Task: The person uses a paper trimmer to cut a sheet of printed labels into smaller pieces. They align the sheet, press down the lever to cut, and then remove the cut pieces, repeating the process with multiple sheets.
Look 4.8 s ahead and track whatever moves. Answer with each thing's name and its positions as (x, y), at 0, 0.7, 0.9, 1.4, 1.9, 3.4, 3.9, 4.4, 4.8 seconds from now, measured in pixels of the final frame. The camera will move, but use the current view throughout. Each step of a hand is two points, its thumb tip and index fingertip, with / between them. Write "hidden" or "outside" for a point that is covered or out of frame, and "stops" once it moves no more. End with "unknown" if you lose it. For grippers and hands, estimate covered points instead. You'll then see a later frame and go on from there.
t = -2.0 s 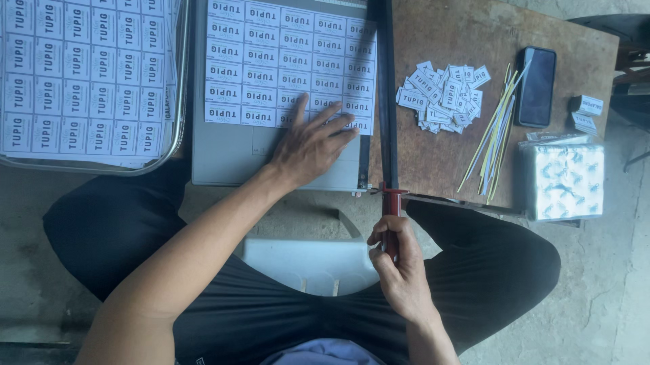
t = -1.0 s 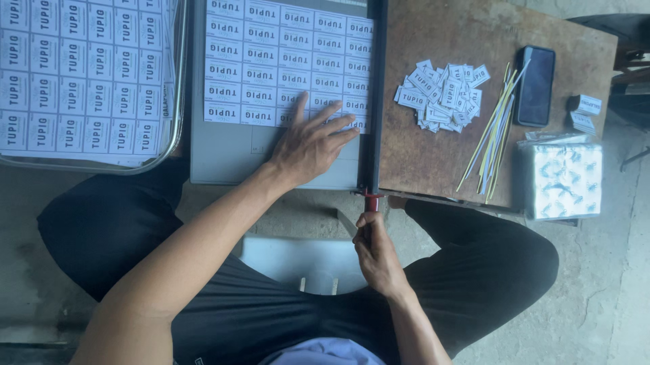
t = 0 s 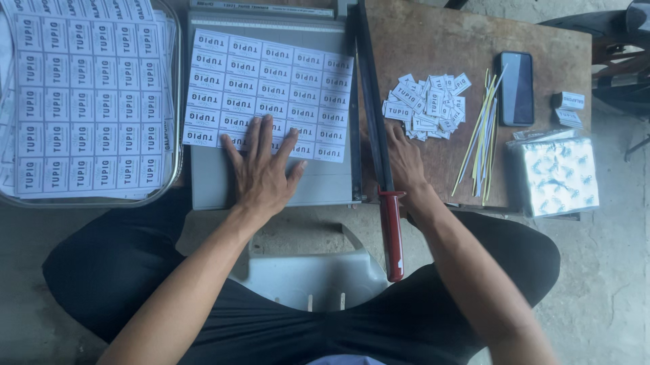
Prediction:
printed TUPIG label sheet: (269, 95) (282, 107) (287, 105) (300, 113) (311, 109) (308, 104) (303, 110) (307, 116) (307, 117)
red-handled paper trimmer lever: (389, 195) (389, 195) (389, 195) (389, 195) (389, 195) (402, 189) (394, 189) stops
left hand: (306, 164)/(294, 134) (308, 158)/(292, 146) (309, 159)/(292, 147) (318, 159)/(300, 157) (305, 159)/(281, 109) (301, 152)/(276, 99) (343, 198)/(345, 165) (347, 199)/(353, 176) (346, 197)/(353, 175)
right hand: (372, 155)/(365, 132) (370, 159)/(366, 144) (373, 153)/(370, 147) (509, 145)/(516, 139) (455, 236)/(458, 199) (390, 255)/(390, 233) (384, 253)/(387, 231) (384, 248)/(389, 223) (390, 250)/(393, 228)

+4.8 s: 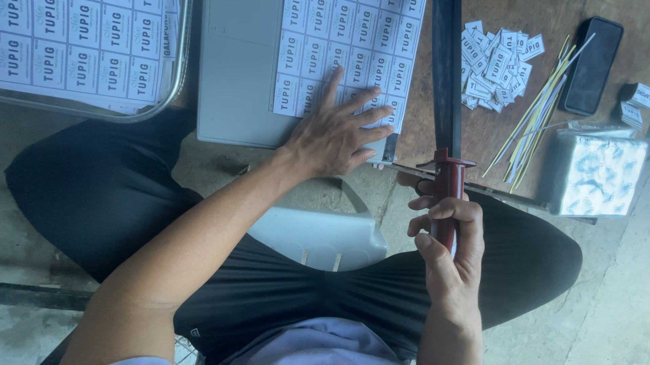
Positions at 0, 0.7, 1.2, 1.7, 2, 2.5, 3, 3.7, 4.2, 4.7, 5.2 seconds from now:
printed TUPIG label sheet: (348, 47) (332, 38) (326, 48) (351, 81) (343, 53) (349, 51) (351, 58) (353, 59) (354, 56) stops
red-handled paper trimmer lever: (449, 163) (455, 173) (455, 173) (455, 173) (443, 173) (426, 179) (419, 182) (420, 179) (420, 175) (413, 176) (403, 174)
thin white paper strip: hidden (436, 57) (494, 111) (541, 112) stops
left hand: (373, 159)/(387, 134) (373, 120)/(373, 93) (358, 80)/(336, 45) (348, 120)/(332, 55) (336, 93)/(320, 14) (317, 92)/(297, 17) (316, 93)/(294, 17) (331, 99)/(317, 23) (387, 160)/(390, 123) (382, 163)/(392, 128) (379, 164)/(387, 127)
right hand: (422, 238)/(435, 215) (473, 139)/(489, 114) (495, 93)/(496, 83) (546, 187)/(575, 158) (438, 259)/(438, 215) (405, 243)/(410, 234) (400, 241)/(404, 233) (402, 239)/(405, 230) (401, 235)/(406, 227) (395, 234)/(397, 221) (387, 224)/(389, 214)

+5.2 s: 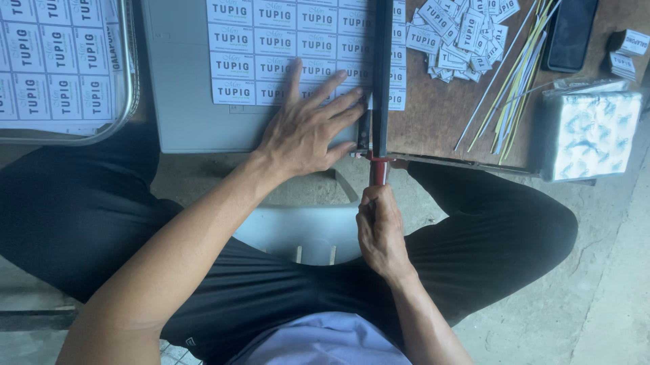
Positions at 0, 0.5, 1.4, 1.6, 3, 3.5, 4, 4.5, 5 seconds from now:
printed TUPIG label sheet: (312, 39) (315, 35) (349, 12) (350, 8) (355, 12) stops
red-handled paper trimmer lever: (379, 159) (396, 156) (419, 156) (416, 157) (402, 162) (400, 162) (386, 165) (381, 162) (410, 157)
left hand: (354, 151)/(358, 112) (357, 149)/(363, 107) (306, 70)/outside (308, 66)/outside (308, 78)/outside (310, 83)/outside (309, 80)/outside (308, 78)/outside (302, 73)/outside
right hand: (365, 211)/(365, 201) (384, 217)/(391, 201) (438, 231)/(431, 172) (409, 236)/(405, 198) (377, 234)/(390, 213) (378, 233)/(389, 210) (372, 222)/(377, 206) (366, 217)/(371, 200) (401, 232)/(402, 212)

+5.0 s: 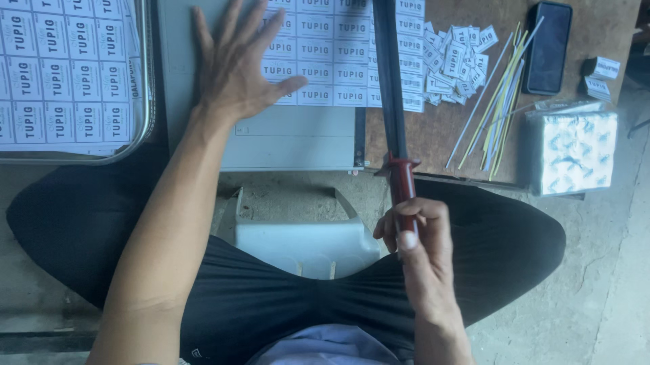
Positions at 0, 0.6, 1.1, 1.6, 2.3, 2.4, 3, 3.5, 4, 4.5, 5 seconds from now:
printed TUPIG label sheet: (347, 46) (383, 40) (380, 40) (380, 41) (381, 41) (380, 42) (382, 41) (381, 40) (387, 42) (386, 51) (428, 50)
red-handled paper trimmer lever: (400, 164) (405, 163) (396, 169) (394, 170) (394, 169) (394, 169) (379, 175) (378, 175) (406, 166) (412, 161) (412, 161)
left hand: (303, 95)/(279, 21) (332, 95)/(317, 21) (334, 95)/(315, 22) (335, 99)/(315, 22) (335, 99)/(315, 21) (336, 99)/(315, 21) (332, 96)/(317, 21) (332, 96)/(317, 20) (335, 99)/(320, 19) (331, 99)/(318, 33) (345, 104)/(341, 32)
right hand: (394, 229)/(394, 212) (385, 233)/(397, 211) (379, 237)/(388, 215) (380, 237)/(387, 216) (381, 239)/(388, 215) (382, 239)/(388, 215) (367, 229)/(370, 215) (365, 227)/(366, 214) (402, 245)/(405, 218) (437, 101)/(454, 87) (477, 95)/(494, 74)

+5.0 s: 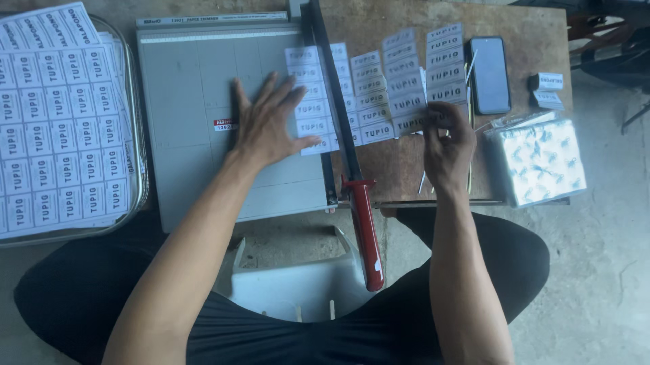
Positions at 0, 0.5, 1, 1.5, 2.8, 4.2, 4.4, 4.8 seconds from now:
printed TUPIG label sheet: (374, 93) (369, 88) (367, 87) (365, 86) (364, 88) (368, 90) (374, 92) (313, 134)
red-handled paper trimmer lever: (357, 185) (366, 174) (365, 191) (361, 194) (356, 202) (368, 167) (373, 168) (375, 167)
left hand: (316, 147)/(302, 92) (324, 134)/(310, 78) (327, 137)/(311, 78) (328, 139)/(313, 75) (326, 139)/(309, 78) (382, 136)/(373, 122) (379, 142)/(374, 124) (277, 126)/(270, 121)
right hand: (422, 121)/(431, 102) (363, 245)/(362, 211) (355, 260)/(360, 239) (355, 259)/(356, 240) (349, 255)/(348, 242) (418, 255)/(372, 195) (414, 259)/(373, 200) (408, 242)/(373, 212)

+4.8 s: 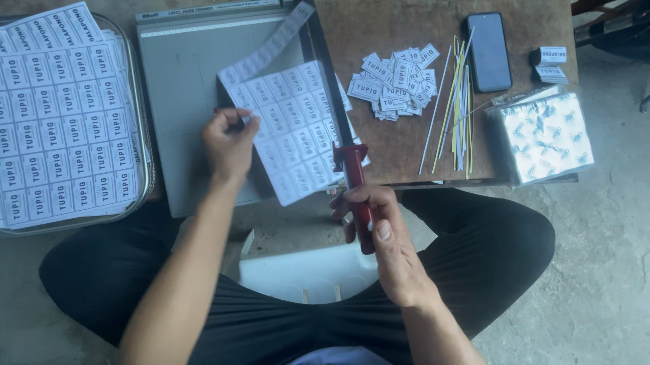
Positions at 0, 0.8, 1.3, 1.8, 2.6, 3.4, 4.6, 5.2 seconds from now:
printed TUPIG label sheet: (297, 127) (268, 109) (279, 92) (279, 90) (280, 94) (262, 96) (265, 91) (271, 93)
red-handled paper trimmer lever: (350, 153) (356, 146) (352, 155) (353, 165) (352, 165) (358, 170) stops
left hand: (260, 119)/(252, 114) (261, 158)/(235, 110) (273, 142)/(246, 96) (274, 141)/(246, 94) (278, 148)/(248, 91) (265, 121)/(238, 95) (259, 117)/(236, 85) (264, 120)/(243, 86)
right hand: (382, 225)/(350, 199) (363, 213)/(366, 176) (358, 227)/(352, 193) (358, 236)/(352, 210) (354, 229)/(354, 209) (381, 175)/(387, 154) (354, 87)/(366, 61) (331, 42)/(330, 28)

